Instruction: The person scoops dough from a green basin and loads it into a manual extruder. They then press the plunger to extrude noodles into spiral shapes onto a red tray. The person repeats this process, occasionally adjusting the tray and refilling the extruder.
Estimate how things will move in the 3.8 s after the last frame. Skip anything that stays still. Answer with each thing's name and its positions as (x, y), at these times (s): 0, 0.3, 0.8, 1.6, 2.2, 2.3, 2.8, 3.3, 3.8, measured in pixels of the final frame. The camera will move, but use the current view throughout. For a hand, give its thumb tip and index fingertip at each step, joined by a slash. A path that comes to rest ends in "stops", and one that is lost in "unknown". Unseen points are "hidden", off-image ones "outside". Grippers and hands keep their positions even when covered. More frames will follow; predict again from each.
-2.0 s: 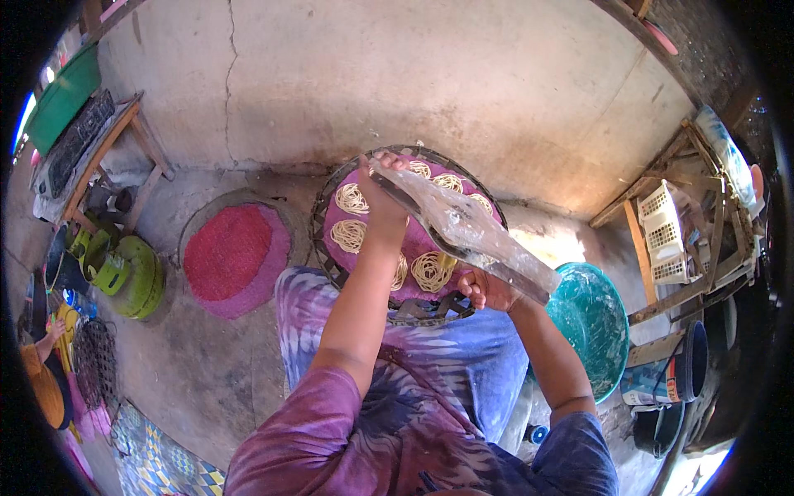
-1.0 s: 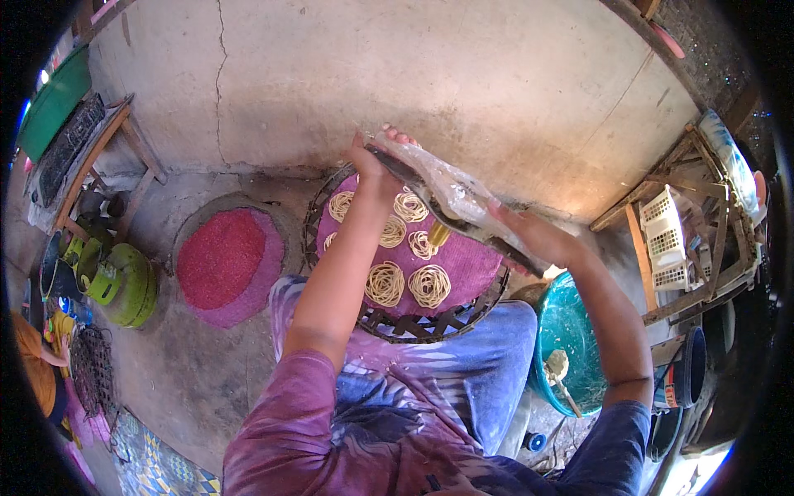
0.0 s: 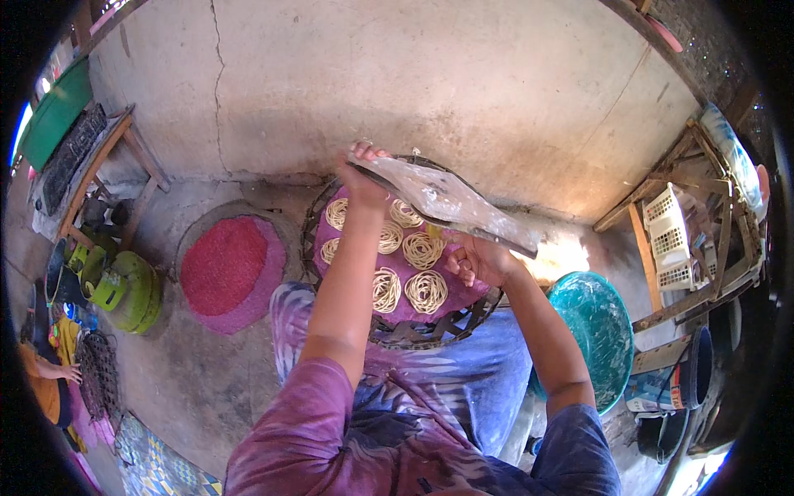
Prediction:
pale wooden extruder plunger: (442, 198) (441, 190) (481, 203) (506, 216) (525, 215) (537, 219) (578, 291) (588, 292) (580, 286)
brass extruder barrel with dark handles: (437, 223) (447, 223) (465, 223) (492, 236) (505, 225) (517, 223) (562, 284) (575, 279) (565, 278)
red round mesh mat: (223, 265) (223, 265) (223, 265) (223, 265) (223, 265) (223, 265) (223, 265) (222, 264) (217, 213)
left hand: (341, 144)/(350, 150) (324, 112)/(341, 122) (386, 136)/(412, 140) (418, 133)/(458, 141) (473, 211)/(459, 224) (473, 211)/(465, 219) (299, 236)/(277, 212) (253, 295)/(246, 284) (203, 198)/(220, 173)
right hand: (457, 232)/(436, 246) (479, 196)/(455, 223) (510, 207)/(515, 251) (538, 229)/(534, 259) (549, 239)/(529, 259) (557, 244)/(535, 265) (568, 318)/(537, 320) (579, 314)/(557, 293) (571, 312)/(537, 312)

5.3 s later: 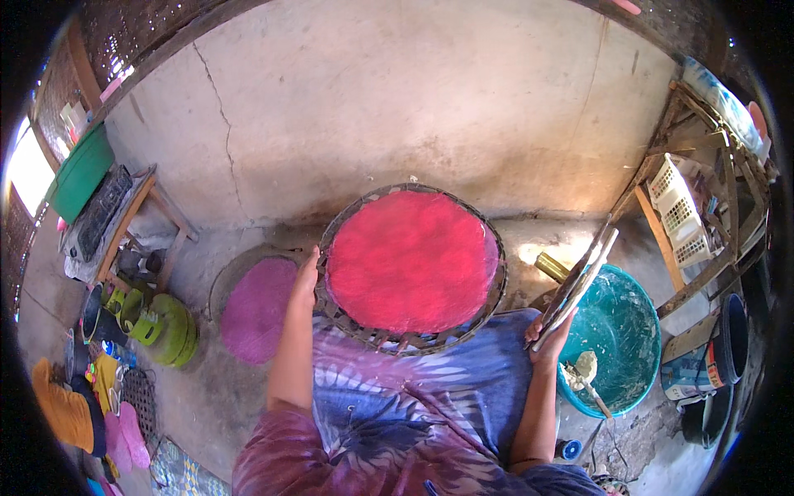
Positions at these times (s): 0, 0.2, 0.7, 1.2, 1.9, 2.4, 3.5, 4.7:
pale wooden extruder plunger: (578, 290) (579, 286) (579, 287) (430, 387) (534, 355) (503, 323) (379, 421) (282, 315)
brass extruder barrel with dark handles: (564, 279) (567, 278) (565, 278) (414, 405) (404, 359) (373, 322) (336, 302) (242, 412)
dough-covered wooden spatula: (591, 391) (591, 391) (591, 391) (591, 391) (591, 391) (591, 391) (444, 384) (347, 363)
left hand: (317, 248)/(318, 253) (321, 276)/(329, 272) (444, 397)/(451, 380) (446, 411)/(461, 383) (421, 380)/(416, 359) (372, 299)/(383, 272) (340, 310)/(361, 320) (225, 385)/(214, 374)
right hand: (579, 310)/(547, 319) (578, 309)/(548, 314) (579, 311)/(546, 321) (486, 391)/(480, 375) (523, 292)/(532, 251) (585, 338)/(569, 312) (502, 380)/(458, 374) (371, 395)/(364, 368)

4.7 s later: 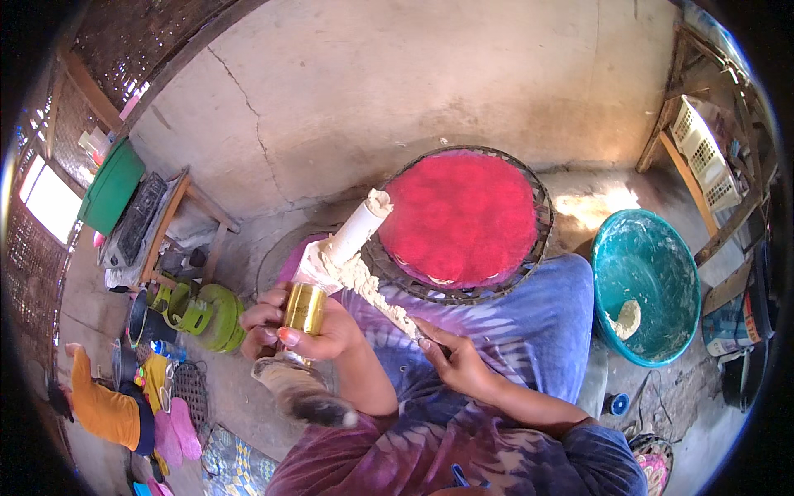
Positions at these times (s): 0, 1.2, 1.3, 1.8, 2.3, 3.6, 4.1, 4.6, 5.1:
pale wooden extruder plunger: (333, 258) (306, 271) (321, 250) (360, 240) hidden (350, 277) (338, 289) (325, 301) (316, 292)
brass extruder barrel with dark handles: (295, 360) (226, 213) (272, 204) (325, 202) (383, 202) (321, 242) (342, 280) (411, 293) (356, 277)
dough-covered wooden spatula: (397, 316) (631, 261) (649, 291) (621, 327) (620, 305) (516, 377) stops
scooped lump of dough: hidden hidden hidden hidden (607, 301) (481, 327) (472, 327) (448, 294) (362, 265)
left hand: (278, 331)/(267, 325) (258, 205)/(246, 186) (300, 200)/(283, 174) (342, 200)/(329, 171) (396, 213)/(379, 174) (351, 242)/(327, 215) (362, 283)/(344, 255) (426, 301)/(408, 271) (387, 280)/(357, 250)
right hand: (423, 345)/(414, 319) (651, 300)/(645, 282) (670, 317)/(665, 308) (636, 340)/(637, 337) (638, 325)/(630, 314) (564, 370)/(549, 359) (465, 337)/(469, 322) (478, 298)/(466, 264) (536, 361)/(536, 337)

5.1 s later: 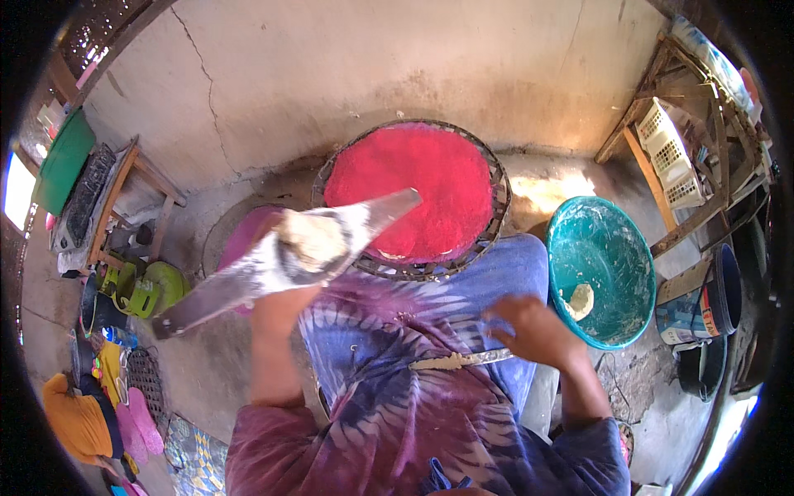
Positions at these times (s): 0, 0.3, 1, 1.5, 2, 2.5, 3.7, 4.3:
pale wooden extruder plunger: (261, 267) (256, 262) (244, 250) (243, 250) (243, 251) (239, 251) (247, 277) (423, 317)
brass extruder barrel with dark handles: (304, 250) (289, 248) (315, 228) (341, 217) (353, 212) (341, 204) (304, 191) (299, 205)
dough-covered wooden spatula: (469, 360) (481, 339) (431, 236) (394, 231) (391, 218) (402, 202) (430, 222) (585, 325)
scooped lump of dough: (310, 237) (296, 236) (324, 213) (355, 213) (368, 210) (349, 201) (305, 191) hidden
left hand: (336, 254)/(305, 221) (316, 251)/(290, 225) (336, 227)/(313, 211) (352, 220)/(334, 200) (358, 217)/(337, 204) (342, 217)/(324, 199) (306, 202)/(284, 181) (303, 211)/(313, 212)
right hand: (493, 341)/(492, 316) (514, 347)/(509, 338) (519, 262)/(504, 227) (466, 238)/(428, 208) (457, 230)/(420, 201) (476, 219)/(442, 189) (497, 284)/(478, 239) (529, 293)/(483, 295)

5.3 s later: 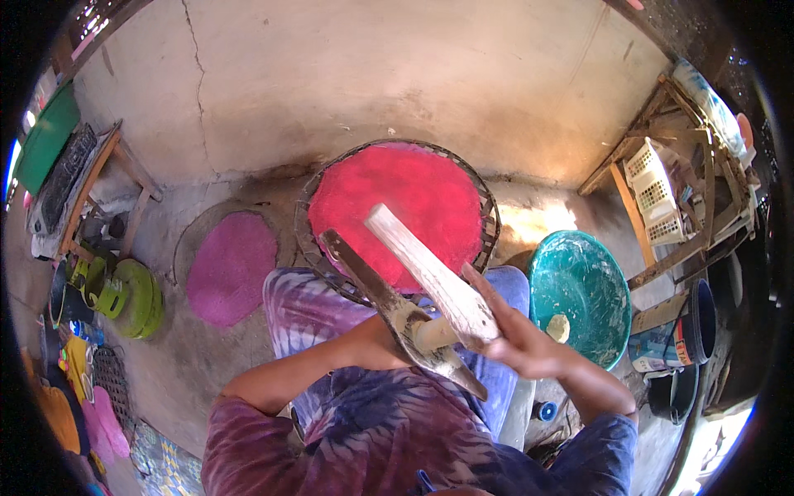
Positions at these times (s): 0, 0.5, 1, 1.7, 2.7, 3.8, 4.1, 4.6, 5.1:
pale wooden extruder plunger: (457, 304) (469, 196) (394, 167) (392, 187) (424, 191) (472, 189) (483, 192) (476, 201) (436, 195)
brass extruder barrel with dark handles: (416, 332) (407, 257) (380, 206) (377, 221) (402, 210) (438, 210) (447, 212) (431, 248) (419, 225)
left hand: (431, 362)/(449, 330) (304, 93)/(389, 79) (284, 132)/(306, 119) (272, 136)/(295, 125) (370, 206)/(380, 219) (364, 232)/(376, 225) (376, 238)/(379, 236) (315, 92)/(392, 83) (320, 126)/(348, 127)
right hand: (490, 353)/(476, 285) (540, 256)/(460, 301) (444, 191)/(444, 212) (447, 212)/(435, 234) (471, 235)/(457, 241) (517, 257)/(484, 258) (527, 265)/(490, 256) (537, 241)/(480, 278) (489, 216)/(481, 261)

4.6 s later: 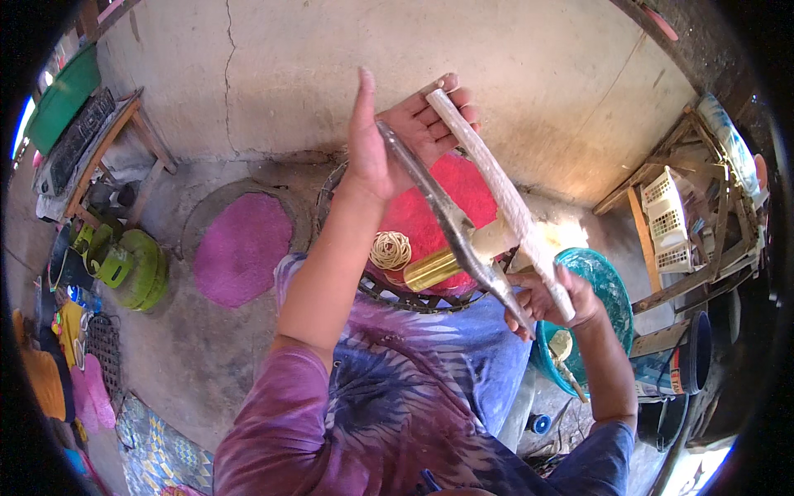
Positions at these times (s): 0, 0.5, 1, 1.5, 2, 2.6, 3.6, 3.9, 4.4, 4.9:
pale wooden extruder plunger: (511, 211) (467, 199) (480, 212) (504, 218) (522, 215) (526, 215) (528, 211) (527, 211) (555, 218) (569, 284)
brass extruder barrel with dark handles: (462, 252) (447, 228) (462, 237) (481, 236) (496, 229) (504, 230) (509, 230) (508, 230) (531, 226) (543, 283)
left hand: (360, 80)/(441, 83) (355, 116)/(384, 120) (372, 116)/(393, 126) (453, 195)/(455, 213) (453, 241)/(447, 214) (430, 109)/(465, 124) (452, 117)/(480, 132) (492, 204)/(490, 209) (481, 223)/(478, 219) (453, 245)/(464, 230)
right hand: (563, 257)/(502, 286) (519, 227)/(503, 270) (532, 237)/(517, 281) (545, 271)/(519, 282) (552, 272)/(530, 278) (561, 237)/(537, 272) (563, 243)/(555, 277) (566, 254)/(549, 278) (576, 270)/(550, 287) (559, 320)/(520, 304)

